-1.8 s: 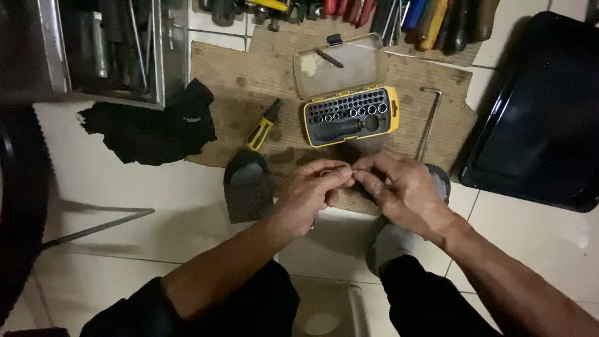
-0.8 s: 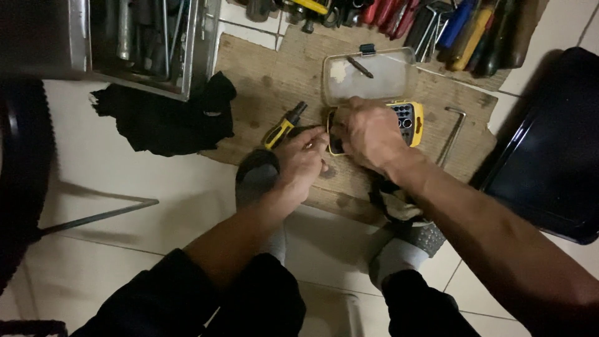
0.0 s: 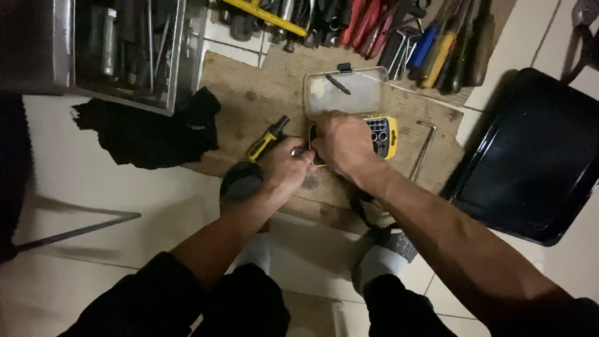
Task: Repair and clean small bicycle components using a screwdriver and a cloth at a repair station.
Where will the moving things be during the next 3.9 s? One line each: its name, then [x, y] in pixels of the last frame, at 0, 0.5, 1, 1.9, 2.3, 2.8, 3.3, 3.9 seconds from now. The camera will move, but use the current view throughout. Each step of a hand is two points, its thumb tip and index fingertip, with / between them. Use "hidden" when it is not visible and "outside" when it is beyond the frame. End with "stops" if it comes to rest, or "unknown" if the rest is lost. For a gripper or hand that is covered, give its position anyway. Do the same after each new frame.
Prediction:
Z-shaped metal offset screwdriver: hidden hidden hidden [324, 232] [342, 232] [353, 238] [376, 205] [398, 198]
small chrome socket: hidden hidden hidden [374, 187] [375, 173] [383, 189] [358, 170] [361, 174]
left hand: [312, 152]/[311, 145] [318, 149]/[308, 140] [316, 148]/[308, 141] [369, 182]/[372, 184] [371, 176]/[380, 177] [372, 194]/[383, 181] [351, 175]/[363, 165] [355, 180]/[364, 169]
right hand: [321, 147]/[332, 140] [330, 139]/[336, 144] [324, 147]/[333, 145] [370, 195]/[373, 177] [366, 217]/[372, 171] [343, 248]/[358, 177] [376, 220]/[373, 191] [401, 206]/[395, 189]

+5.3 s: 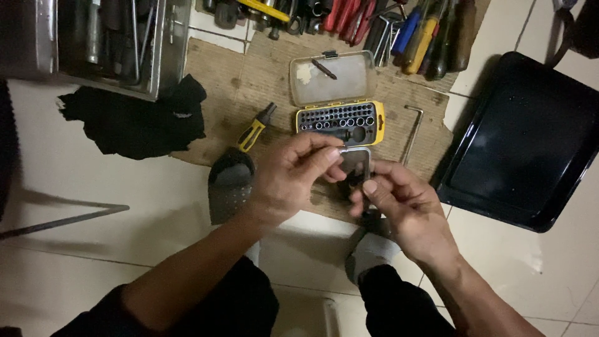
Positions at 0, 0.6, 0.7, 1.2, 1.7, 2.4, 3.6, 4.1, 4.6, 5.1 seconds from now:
Z-shaped metal offset screwdriver: [367, 176] [345, 171] [359, 178] [358, 179] [356, 194] [349, 208] [327, 232] hidden hidden hidden
small chrome socket: [337, 150] [344, 142] [352, 147] [350, 141] [349, 141] [365, 153] hidden hidden hidden hidden
black and white striped cloth: [360, 192] [360, 192] [360, 192] [360, 192] [366, 192] [391, 184] [378, 215] [384, 235] [395, 243] [388, 233]
left hand: [335, 152]/[342, 146] [345, 147]/[358, 137] [354, 157]/[366, 138] [342, 150]/[352, 152] [341, 147]/[351, 157] [352, 154]/[357, 167] [344, 199]/[345, 199] [354, 208]/[358, 199] [369, 235]/[378, 206] [350, 197]/[355, 193]
right hand: [365, 186]/[356, 164] [377, 183]/[361, 173] [381, 187]/[361, 173] [358, 188]/[356, 174] [362, 200]/[370, 175] [409, 191]/[404, 175] [380, 227]/[373, 208] [380, 219]/[386, 212] [388, 219]/[394, 213] [376, 214]/[389, 213]

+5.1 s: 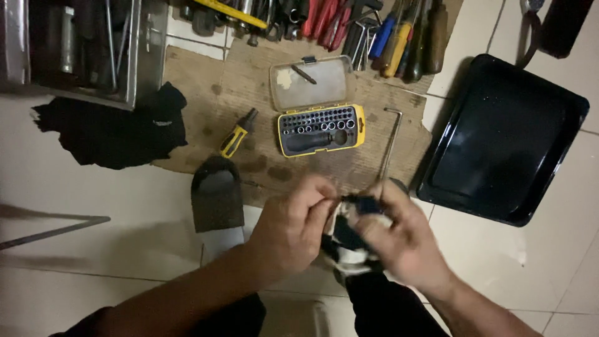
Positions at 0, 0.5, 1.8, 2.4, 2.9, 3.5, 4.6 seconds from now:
black and white striped cloth: [354, 237] [365, 220] [353, 212] [362, 205] [357, 216] [356, 224] [354, 214]
left hand: [327, 201]/[333, 198] [316, 178]/[329, 174] [334, 201]/[349, 197] [323, 184]/[331, 174] [326, 187]/[335, 186] [330, 193]/[337, 196] [332, 203]/[335, 191]
right hand: [353, 218]/[366, 216] [390, 203]/[379, 199] [358, 222]/[363, 202] [369, 210]/[374, 183] [357, 206]/[359, 184] [358, 214]/[356, 195] [351, 217]/[353, 203]

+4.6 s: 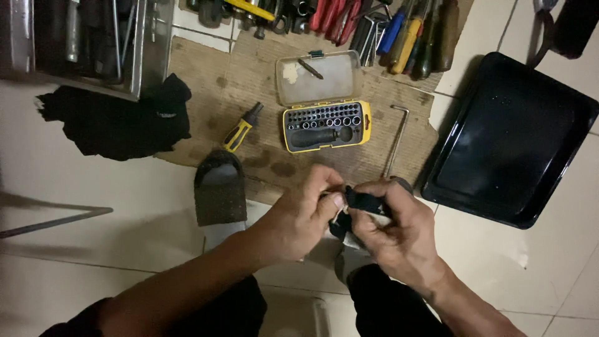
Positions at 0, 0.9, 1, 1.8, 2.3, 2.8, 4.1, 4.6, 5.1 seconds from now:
Z-shaped metal offset screwdriver: hidden [296, 251] [296, 248] [298, 230] [299, 221] [297, 202] [331, 197] [324, 203] [356, 190]
small chrome socket: hidden hidden hidden hidden hidden [326, 164] [326, 159] [314, 156] [303, 162]
black and white striped cloth: [359, 210] [343, 221] [348, 228] [360, 236] [343, 199] [359, 184] [371, 174] stops
left hand: [338, 198]/[341, 187] [335, 197]/[319, 222] [334, 199]/[321, 214] [349, 214]/[327, 217] [324, 178]/[328, 199] [317, 161]/[317, 181] [319, 158]/[333, 160] [311, 153]/[324, 155] [300, 157]/[311, 156]
right hand: [357, 213]/[359, 199] [351, 222]/[345, 213] [349, 206]/[351, 209] [358, 209]/[356, 199] [353, 207]/[357, 204] [373, 186]/[369, 174] [338, 204]/[330, 199] [340, 207]/[328, 203] [360, 194]/[348, 205]

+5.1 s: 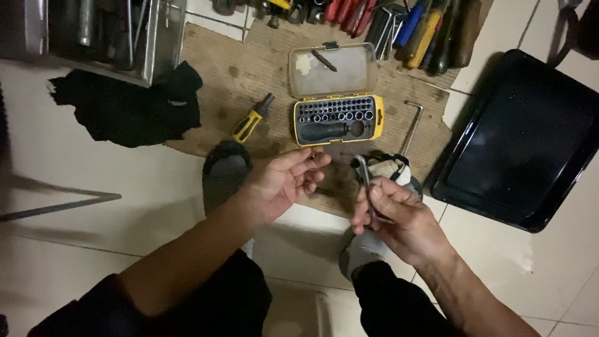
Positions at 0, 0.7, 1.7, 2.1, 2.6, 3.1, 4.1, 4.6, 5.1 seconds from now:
Z-shaped metal offset screwdriver: [367, 185] [363, 187] [372, 189] [349, 193] [343, 200] [341, 198] [337, 195] [346, 197] [372, 193]
small chrome socket: [314, 155] [310, 160] hidden hidden hidden hidden hidden hidden [323, 176]
black and white striped cloth: [384, 170] [384, 170] [384, 170] [384, 170] [392, 181] [379, 208] [384, 205] [345, 166] [345, 166]
left hand: [311, 150]/[321, 150] [309, 152]/[320, 152] [338, 172]/[350, 171] [350, 180]/[354, 187] [343, 176]/[341, 198] [335, 197]/[345, 199] [343, 172]/[333, 199] [342, 173]/[347, 188] [324, 154]/[330, 164]
right hand: [371, 190]/[359, 200] [368, 189]/[356, 199] [377, 192]/[364, 202] [359, 198]/[358, 189] [404, 197]/[410, 166] [375, 196]/[375, 186] [382, 205]/[385, 181] [329, 216]/[333, 174] [374, 193]/[359, 184]

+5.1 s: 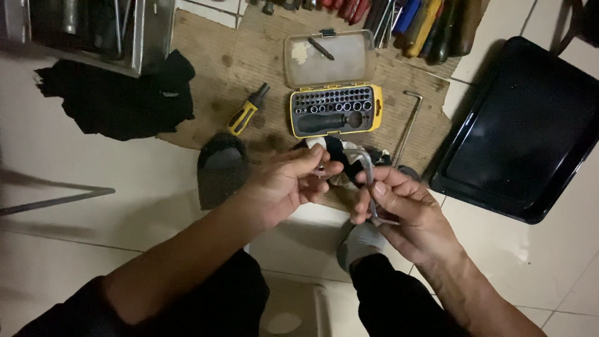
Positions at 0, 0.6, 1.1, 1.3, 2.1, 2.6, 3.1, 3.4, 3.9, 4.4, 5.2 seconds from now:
Z-shaped metal offset screwdriver: [371, 185] [365, 190] [370, 186] [367, 189] [375, 199] [379, 200] [377, 199] [376, 198] [377, 195] [359, 169] [356, 173]
left hand: [322, 146]/[328, 156] [326, 149]/[334, 161] [321, 162]/[323, 149] [308, 138]/[305, 129] [305, 110]/[301, 104] [314, 121]/[307, 106] [309, 107]/[309, 102] [311, 111]/[309, 103] [308, 105]/[310, 100] [299, 91]/[294, 82] [267, 90]/[258, 82]
right hand: [373, 185]/[357, 177] [370, 188]/[353, 189] [372, 181]/[359, 181] [370, 185]/[358, 187] [377, 195]/[366, 197] [381, 194]/[370, 197] [378, 193]/[367, 195] [378, 193]/[367, 196] [377, 191]/[367, 192] [366, 177]/[369, 179] [359, 181]/[363, 174]

